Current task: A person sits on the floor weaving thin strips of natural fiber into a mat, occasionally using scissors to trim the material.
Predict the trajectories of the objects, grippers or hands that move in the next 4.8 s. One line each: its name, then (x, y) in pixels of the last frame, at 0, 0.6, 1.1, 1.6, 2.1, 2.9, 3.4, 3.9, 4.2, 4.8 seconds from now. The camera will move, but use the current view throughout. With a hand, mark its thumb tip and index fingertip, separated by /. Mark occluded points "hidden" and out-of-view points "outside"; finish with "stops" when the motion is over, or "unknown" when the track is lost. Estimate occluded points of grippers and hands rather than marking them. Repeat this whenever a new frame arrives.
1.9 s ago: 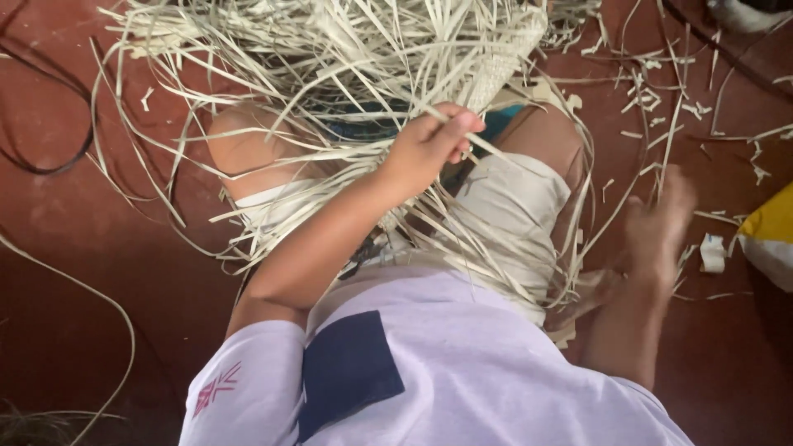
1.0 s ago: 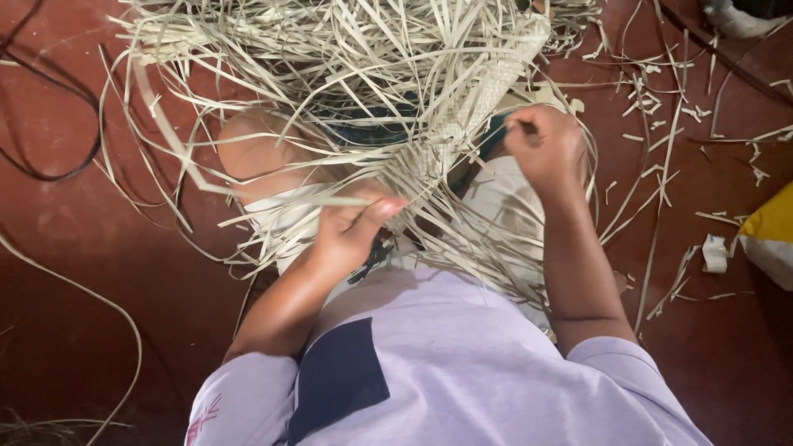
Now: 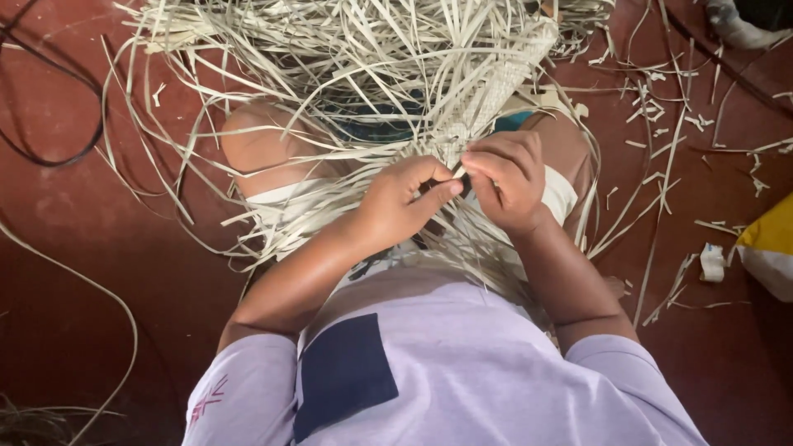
long pale fiber strip: (458, 171) (480, 109) (442, 92) (369, 103) (431, 114) (330, 157) (466, 192) (472, 171) (461, 158) (456, 159)
left hand: (458, 184)/(453, 186) (456, 158)/(459, 149) (420, 32)/(414, 38) outside (483, 166)/(503, 163) (246, 181)/(257, 188) (452, 195)/(453, 197) (456, 198)/(457, 194) (451, 163)/(459, 150) (457, 168)/(462, 169)
right hand: (469, 160)/(465, 152) (448, 176)/(444, 157) (489, 184)/(483, 200) (604, 228)/(590, 242) (511, 181)/(505, 182) (518, 169)/(513, 163) (490, 177)/(478, 164) (482, 145)/(476, 141) (450, 191)/(469, 205) (468, 177)/(465, 156)

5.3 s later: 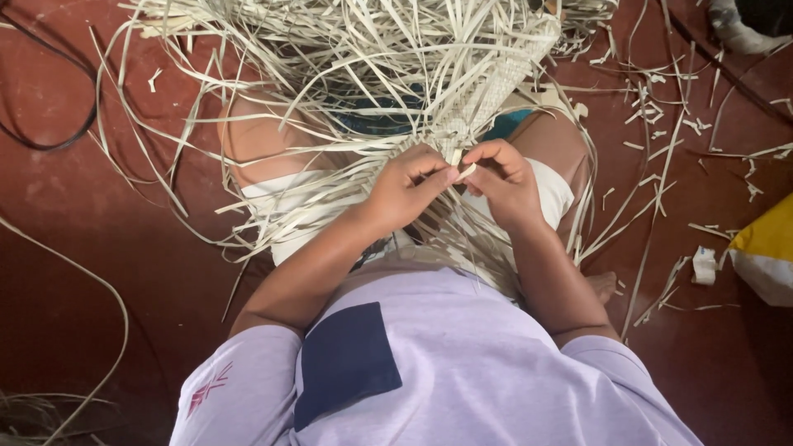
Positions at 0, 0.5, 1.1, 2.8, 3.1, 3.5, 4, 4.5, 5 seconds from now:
long pale fiber strip: (463, 170) (460, 169) (455, 187) (443, 95) (433, 98) hidden hidden hidden hidden
partly woven fiber mat: (471, 111) (471, 111) (471, 111) (472, 103) (471, 105) (471, 99) (475, 99) (474, 100) (444, 137)
left hand: (452, 171)/(450, 180) (443, 164)/(443, 170) (440, 192)/(445, 187) unknown
right hand: (465, 170)/(467, 160) (468, 164)/(471, 156) (451, 186)/(457, 161) (444, 135)/(445, 132) (439, 142)/(437, 137) (444, 137)/(447, 133) (438, 141)/(442, 139) (435, 149)/(440, 133) (447, 98)/(441, 105)

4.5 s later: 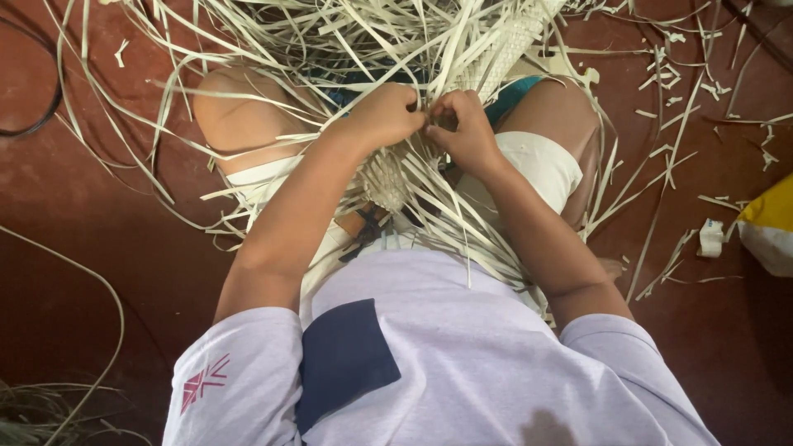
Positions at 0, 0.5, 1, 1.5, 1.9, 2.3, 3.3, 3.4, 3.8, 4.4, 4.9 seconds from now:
partly woven fiber mat: (473, 79) (440, 121) (440, 129) (438, 135) (440, 130) (441, 136) (428, 134) (428, 137) (430, 135) stops
left hand: (414, 121)/(407, 124) (421, 122)/(411, 124) (412, 118)/(414, 121) (418, 119)/(410, 125) (421, 114)/(421, 116) (423, 126)/(418, 125) (395, 98)/(359, 127) (398, 127)/(379, 170) (402, 116)/(402, 117) stops
right hand: (432, 132)/(437, 114) (444, 77)/(437, 84) (433, 110)/(423, 93) (440, 112)/(443, 108) (444, 126)/(445, 111) (459, 127)/(452, 88) (431, 117)/(438, 114) (431, 116)/(437, 110) (431, 120)/(437, 114) (430, 101)/(434, 96) (426, 84)/(429, 85)

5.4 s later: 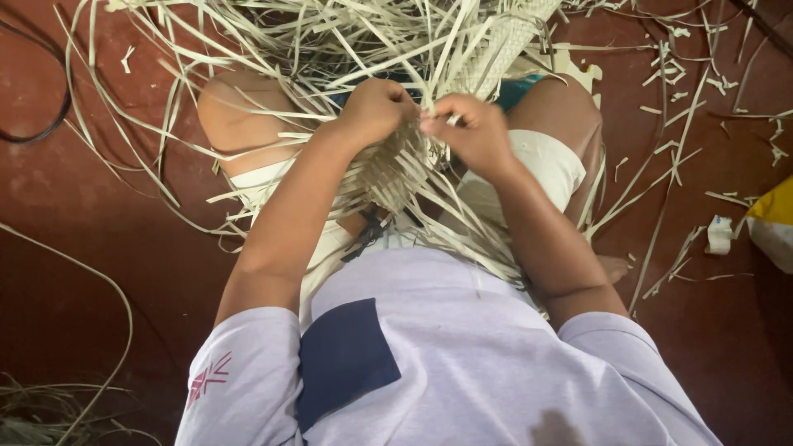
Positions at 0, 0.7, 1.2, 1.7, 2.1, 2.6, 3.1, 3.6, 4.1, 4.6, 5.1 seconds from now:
partly woven fiber mat: (424, 139) (431, 122) (427, 136) (441, 123) (433, 130) (431, 135) (431, 135) (436, 130) (434, 130) (434, 131) (429, 138)
right hand: (425, 127)/(427, 119) (422, 139)/(433, 145) (424, 123)/(429, 123) (479, 42)/(473, 34) (438, 109)/(441, 108) (434, 105)/(434, 90) (429, 111)/(432, 100) (463, 103)/(464, 88) (431, 100)/(437, 100) (433, 94)/(438, 94) (428, 134)/(433, 128)

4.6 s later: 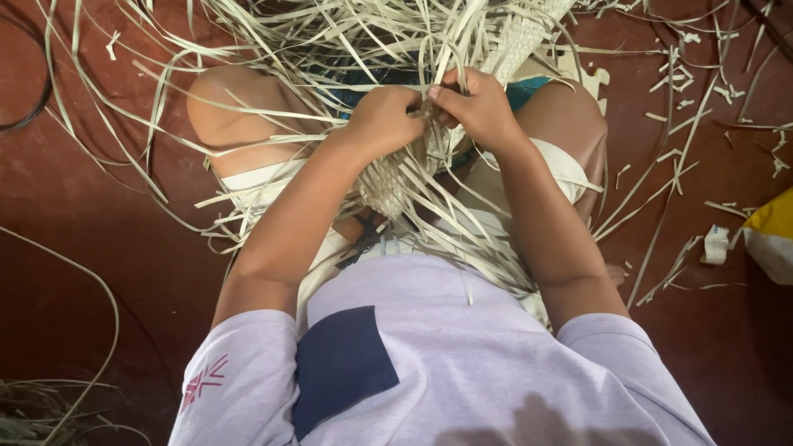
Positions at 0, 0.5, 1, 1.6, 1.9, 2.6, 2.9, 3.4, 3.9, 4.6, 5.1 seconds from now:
partly woven fiber mat: (436, 130) (431, 137) (441, 129) (430, 136) (427, 135) (444, 124) (440, 129) (449, 111) (451, 126) stops
left hand: (417, 123)/(413, 118) (417, 120)/(417, 115) (424, 109)/(413, 116) (419, 108)/(406, 114) (414, 110)/(403, 117) (421, 113)/(408, 109) (418, 112)/(409, 110) (419, 106)/(411, 115) (430, 109)/(421, 113) (429, 113)/(417, 100) (428, 113)/(416, 118)
right hand: (436, 93)/(441, 93) (429, 133)/(436, 127) (469, 92)/(470, 86) (435, 130)/(448, 124) (434, 133)/(450, 135) (454, 81)/(467, 85) (436, 94)/(449, 94) (435, 144)/(441, 141) (535, 90)/(529, 85) (444, 194)/(458, 184) (555, 182)/(550, 161)

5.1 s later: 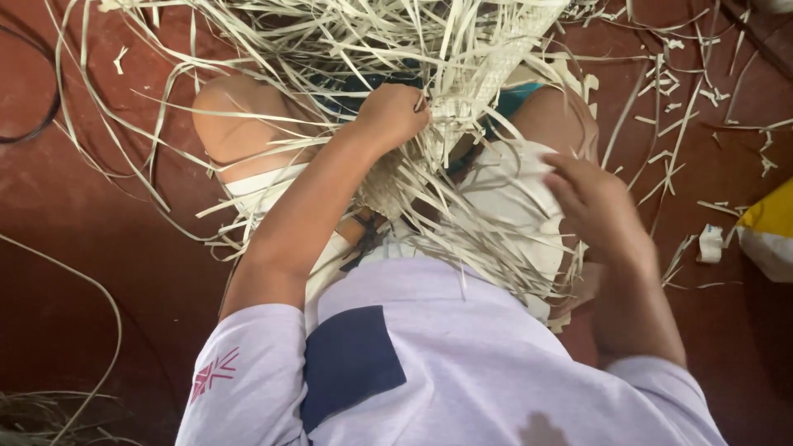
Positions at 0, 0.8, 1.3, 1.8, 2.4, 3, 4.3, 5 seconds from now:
partly woven fiber mat: (450, 121) (439, 127) (438, 130) (452, 104) (431, 126) (428, 128) (433, 121) (428, 121)
left hand: (424, 113)/(412, 118) (425, 112)/(417, 124) (429, 114)/(419, 112) (426, 112)/(407, 123) (399, 106)/(405, 98) (401, 111)/(397, 109) (412, 110)/(406, 115) (406, 105)/(404, 115)
right hand: (551, 178)/(545, 158) (452, 103)/(446, 105) (447, 112)/(447, 101) (407, 161)/(418, 172) (445, 104)/(435, 89) (428, 93)/(424, 91) (452, 103)/(453, 93) (422, 128)/(425, 138)

